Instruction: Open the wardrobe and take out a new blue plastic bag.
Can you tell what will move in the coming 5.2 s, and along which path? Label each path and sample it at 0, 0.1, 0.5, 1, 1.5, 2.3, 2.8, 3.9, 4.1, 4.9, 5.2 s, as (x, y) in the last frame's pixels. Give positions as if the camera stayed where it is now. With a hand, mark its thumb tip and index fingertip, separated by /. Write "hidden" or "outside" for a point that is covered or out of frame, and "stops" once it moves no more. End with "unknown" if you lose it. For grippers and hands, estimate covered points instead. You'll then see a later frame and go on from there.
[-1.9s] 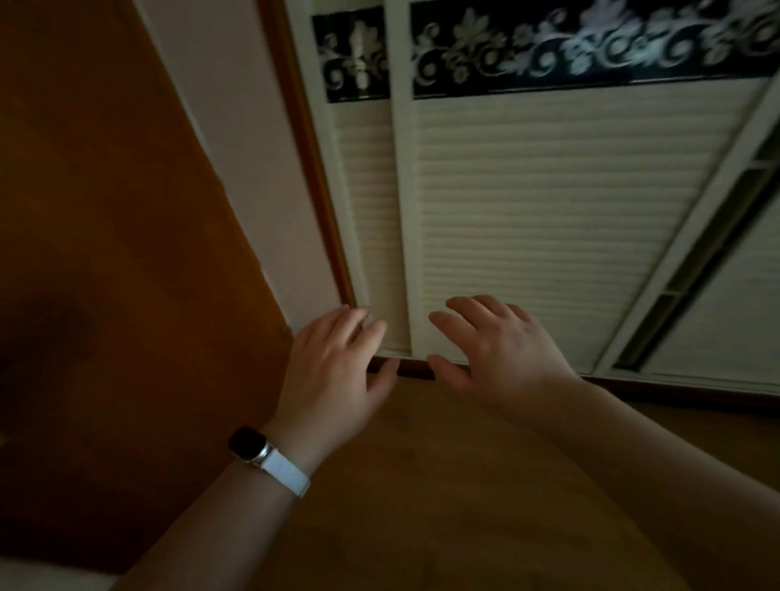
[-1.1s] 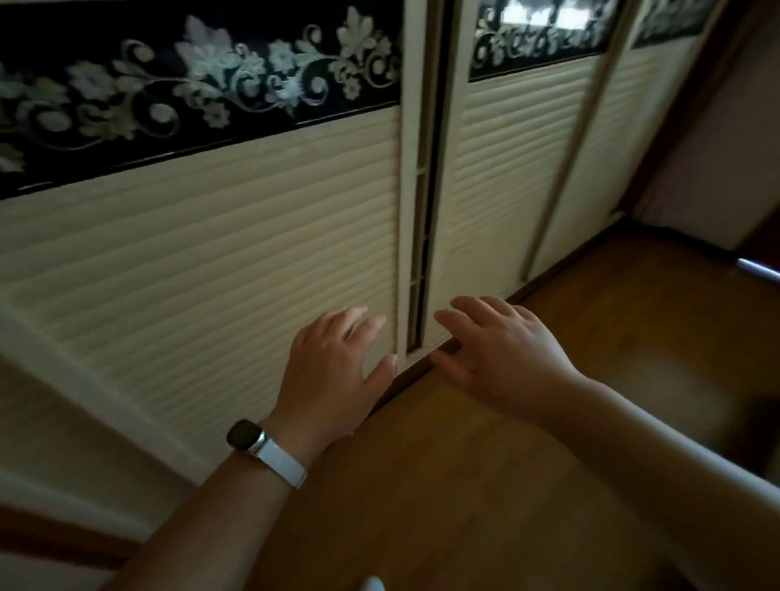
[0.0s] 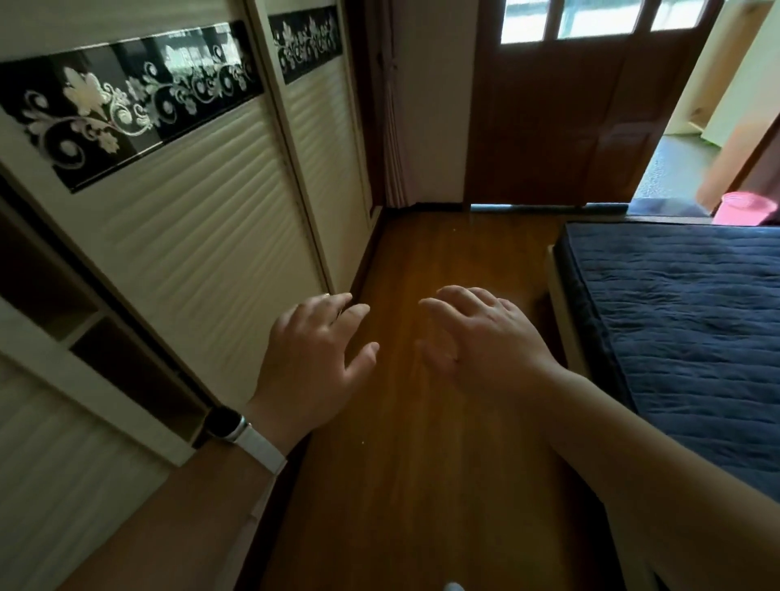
white sliding wardrobe door with floral band: (201, 213) (201, 213) (201, 213) (201, 213) (201, 213) (201, 213) (201, 213) (159, 68) (167, 61) (227, 87) (264, 114)
left hand: (373, 344)/(362, 312) (393, 319)/(381, 288) (403, 266)/(393, 245) (367, 176)/(363, 166) (369, 154)/(366, 143) (347, 86)/(338, 76) (292, 58)/(283, 45) (269, 39)/(255, 7) (275, 36)/(261, 5) (296, 34)/(284, 6) (304, 33)/(292, 6)
right hand: (416, 343)/(422, 303) (431, 316)/(433, 284) (438, 266)/(440, 241) (391, 173)/(398, 161) (390, 142)/(393, 136) (373, 83)/(366, 76) (318, 64)/(312, 57) (273, 70)/(271, 42) (278, 68)/(276, 41) (298, 57)/(296, 34) (305, 55)/(304, 32)

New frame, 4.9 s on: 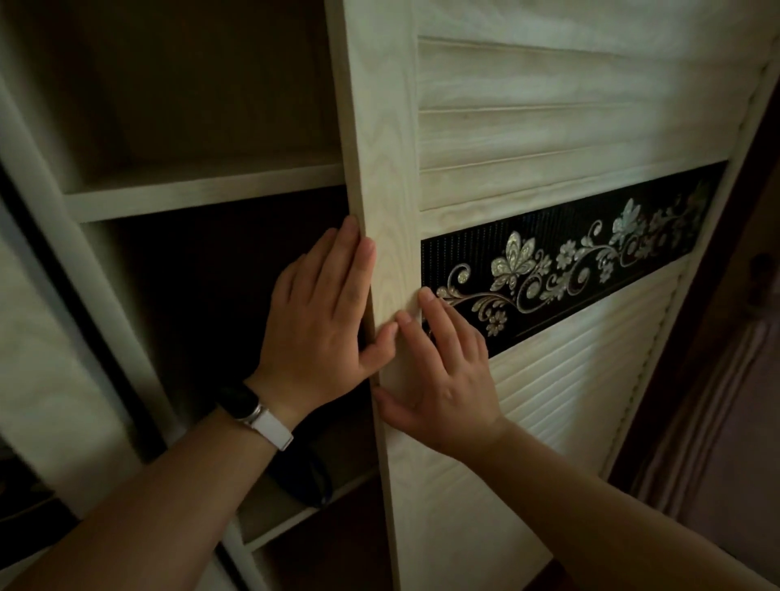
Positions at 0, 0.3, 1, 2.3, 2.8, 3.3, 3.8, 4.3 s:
blue plastic bag: (299, 469) (299, 469) (299, 469) (299, 469) (356, 368) (348, 417) outside hidden
white sliding wardrobe door with floral band: (49, 439) outside stops
left hand: (392, 314)/(362, 234) (454, 294)/(432, 219) (515, 280)/(497, 216) (339, 507)/(318, 491) (320, 506)/(310, 512) (316, 484)/(312, 484) outside outside
right hand: (374, 379)/(402, 308) (433, 352)/(462, 287) (493, 329)/(515, 270) (405, 429)/(406, 396) (398, 425)/(404, 428) (400, 442)/(400, 434) (464, 576)/(468, 571) outside

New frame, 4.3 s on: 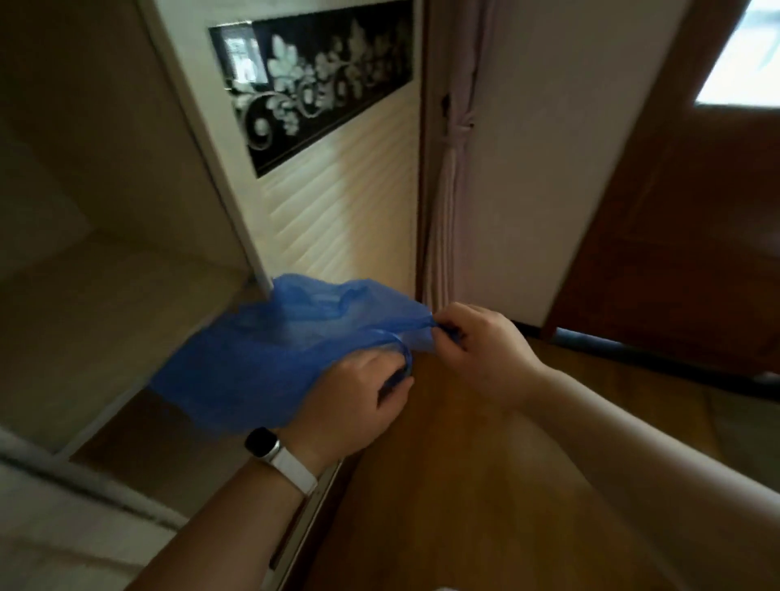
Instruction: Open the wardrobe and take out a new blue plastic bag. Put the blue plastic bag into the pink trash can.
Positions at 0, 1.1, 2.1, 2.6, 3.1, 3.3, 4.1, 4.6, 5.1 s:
blue plastic bag: (286, 347) outside outside outside outside outside outside outside outside
left hand: (410, 375)/(401, 375) outside outside outside outside outside outside outside outside
right hand: (434, 330)/(432, 332) outside outside outside outside outside outside outside outside

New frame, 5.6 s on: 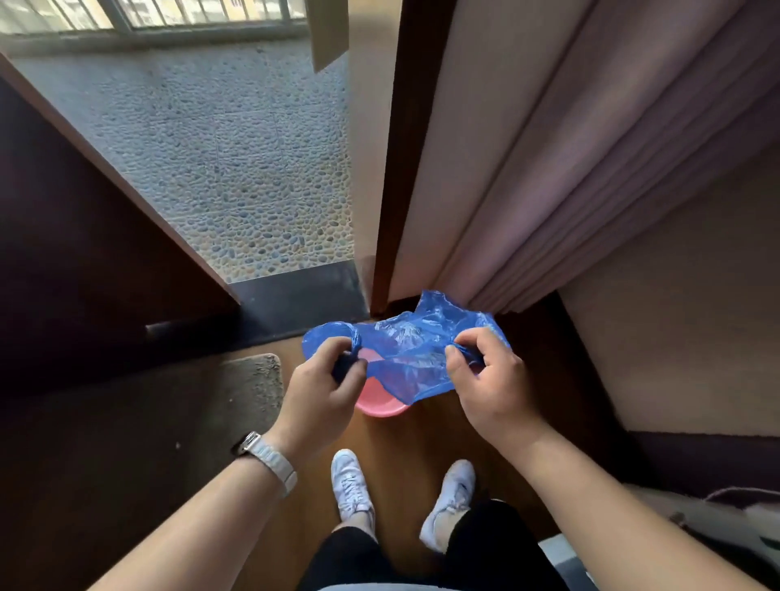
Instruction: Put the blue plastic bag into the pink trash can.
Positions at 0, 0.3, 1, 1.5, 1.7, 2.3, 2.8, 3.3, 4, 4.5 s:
blue plastic bag: (408, 350) (399, 360) (418, 430) (421, 426) (413, 406) (386, 393) (385, 394) (389, 377) (382, 374) (389, 382)
left hand: (360, 362)/(361, 362) (376, 380)/(372, 374) (394, 405)/(390, 398) (390, 425)/(403, 411) (380, 415)/(390, 402) (347, 406)/(341, 400) (356, 402)/(336, 392) (371, 367)/(363, 363) (368, 365)/(367, 365) (351, 400)/(351, 394)
right hand: (452, 349)/(451, 348) (424, 356)/(425, 353) (425, 386)/(424, 387) (436, 405)/(432, 400) (429, 386)/(425, 382) (427, 374)/(428, 358) (418, 380)/(425, 367) (415, 369)/(412, 365) (387, 360)/(389, 357) (422, 375)/(430, 378)

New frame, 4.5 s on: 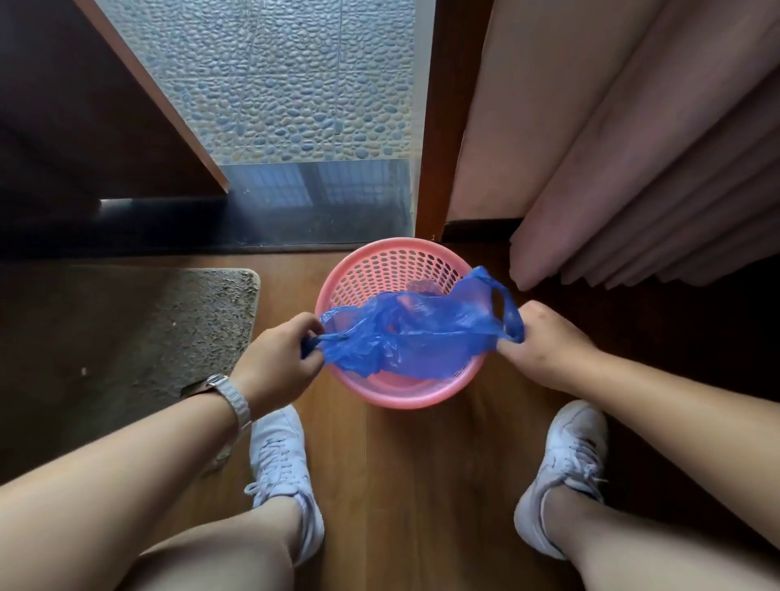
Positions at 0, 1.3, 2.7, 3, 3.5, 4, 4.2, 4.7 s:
blue plastic bag: (412, 331) (430, 331) (406, 345) (402, 347) (397, 331) (398, 324) (399, 353) (405, 370)
pink perforated trash can: (401, 323) (401, 323) (401, 323) (396, 317) (393, 305) (394, 301) (399, 332) (406, 353)
left hand: (320, 349)/(322, 337) (369, 345)/(367, 348) (330, 409)/(319, 401) (334, 408)/(334, 411) (327, 376)/(316, 367) (334, 337)/(318, 294) (339, 358)/(324, 302) (336, 358)/(324, 325)
right hand: (492, 335)/(511, 345) (535, 325)/(512, 292) (478, 393)/(467, 383) (495, 405)/(493, 401) (468, 365)/(479, 355) (457, 328)/(474, 289) (473, 347)/(480, 328) (469, 378)/(486, 334)

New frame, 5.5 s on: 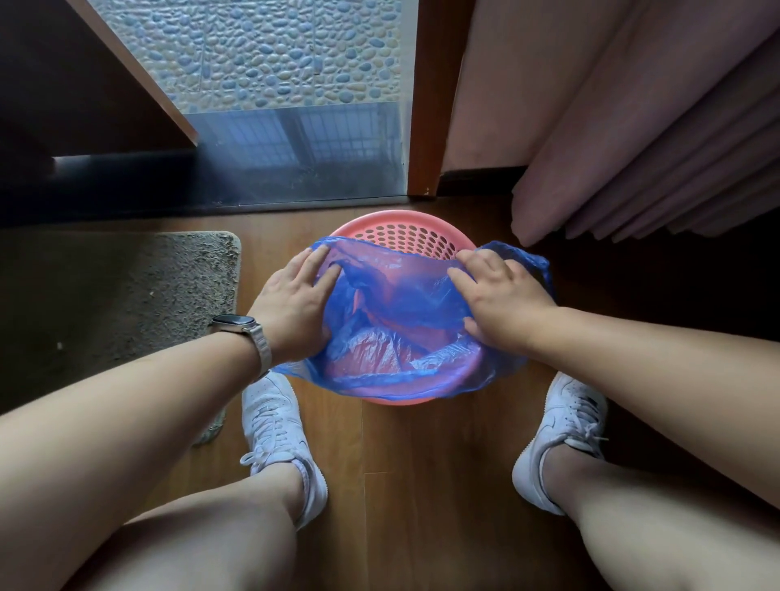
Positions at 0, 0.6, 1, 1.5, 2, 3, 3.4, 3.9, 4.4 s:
blue plastic bag: (396, 323) (400, 320) (400, 318) (398, 326) (402, 338) (408, 335) (407, 348) stops
pink perforated trash can: (396, 307) (397, 312) (399, 322) (400, 334) (401, 344) stops
left hand: (321, 329)/(334, 268) (353, 261)/(344, 229) (345, 219)/(337, 225) (346, 229)/(350, 226) (388, 247)/(373, 246) (371, 370)/(359, 359) (373, 436)/(352, 389) (370, 451)/(349, 394) (363, 432)/(356, 424)
right hand: (465, 316)/(452, 266) (467, 257)/(466, 242) (473, 233)/(481, 235) (461, 239)/(468, 244) (445, 263)/(452, 260) (463, 373)/(469, 357) (488, 434)/(487, 395) (525, 428)/(520, 432) (481, 420)/(486, 409)

